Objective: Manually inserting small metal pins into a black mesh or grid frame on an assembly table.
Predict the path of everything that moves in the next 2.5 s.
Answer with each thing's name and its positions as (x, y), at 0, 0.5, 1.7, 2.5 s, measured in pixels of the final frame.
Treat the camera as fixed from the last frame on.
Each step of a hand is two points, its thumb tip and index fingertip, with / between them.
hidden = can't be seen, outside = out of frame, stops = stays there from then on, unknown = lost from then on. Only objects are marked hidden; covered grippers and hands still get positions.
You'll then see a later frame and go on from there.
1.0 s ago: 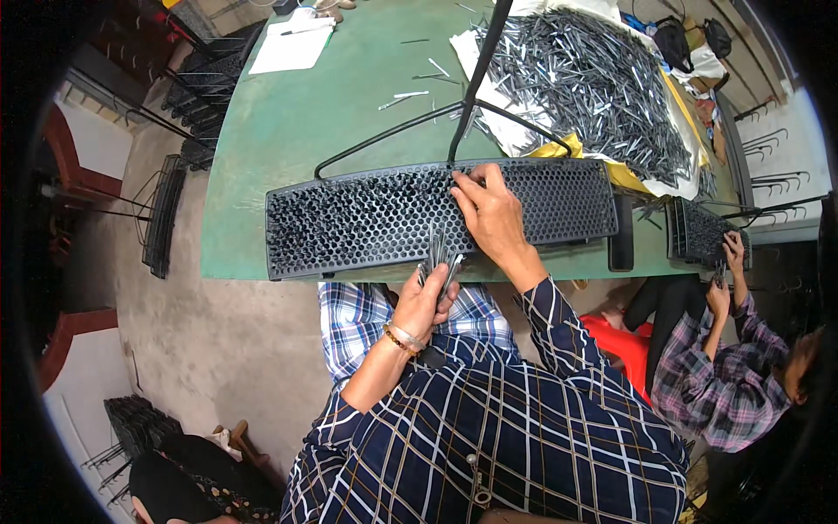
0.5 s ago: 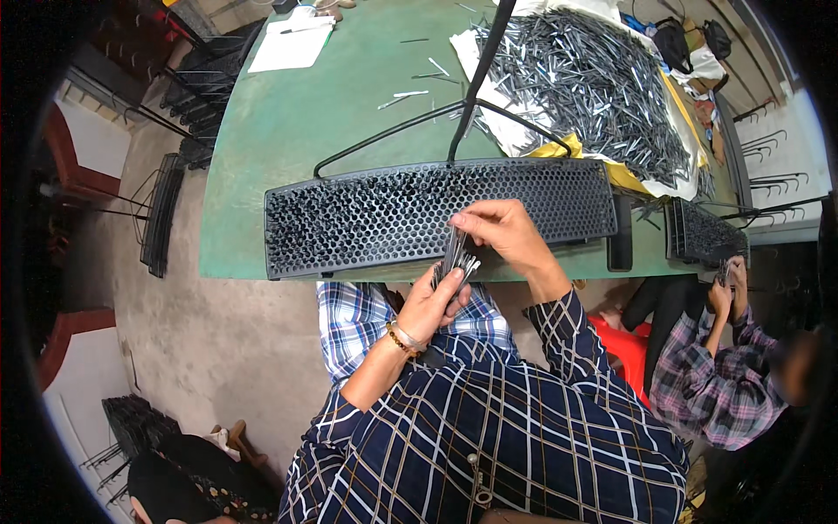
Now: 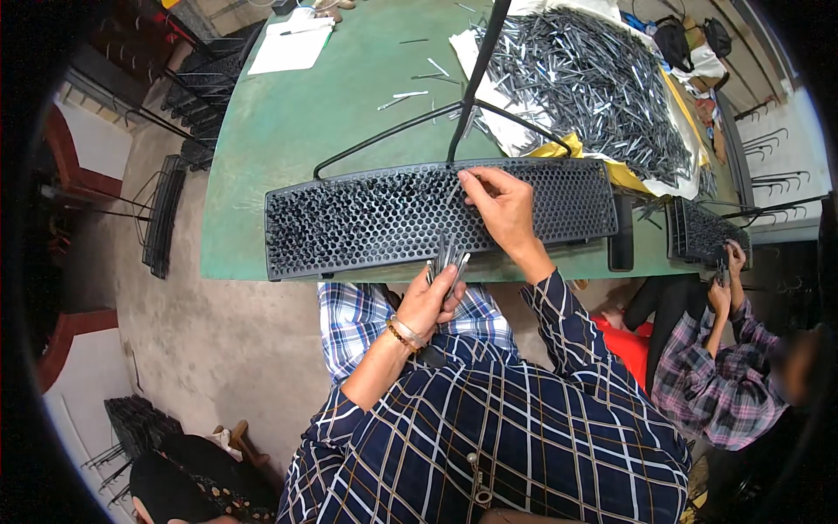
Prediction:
small metal pin: (460, 185) (444, 196) hidden hidden
right hand: (466, 178)/(467, 176) (453, 197)/(454, 189) (452, 190)/(454, 177) (459, 199)/(461, 195)

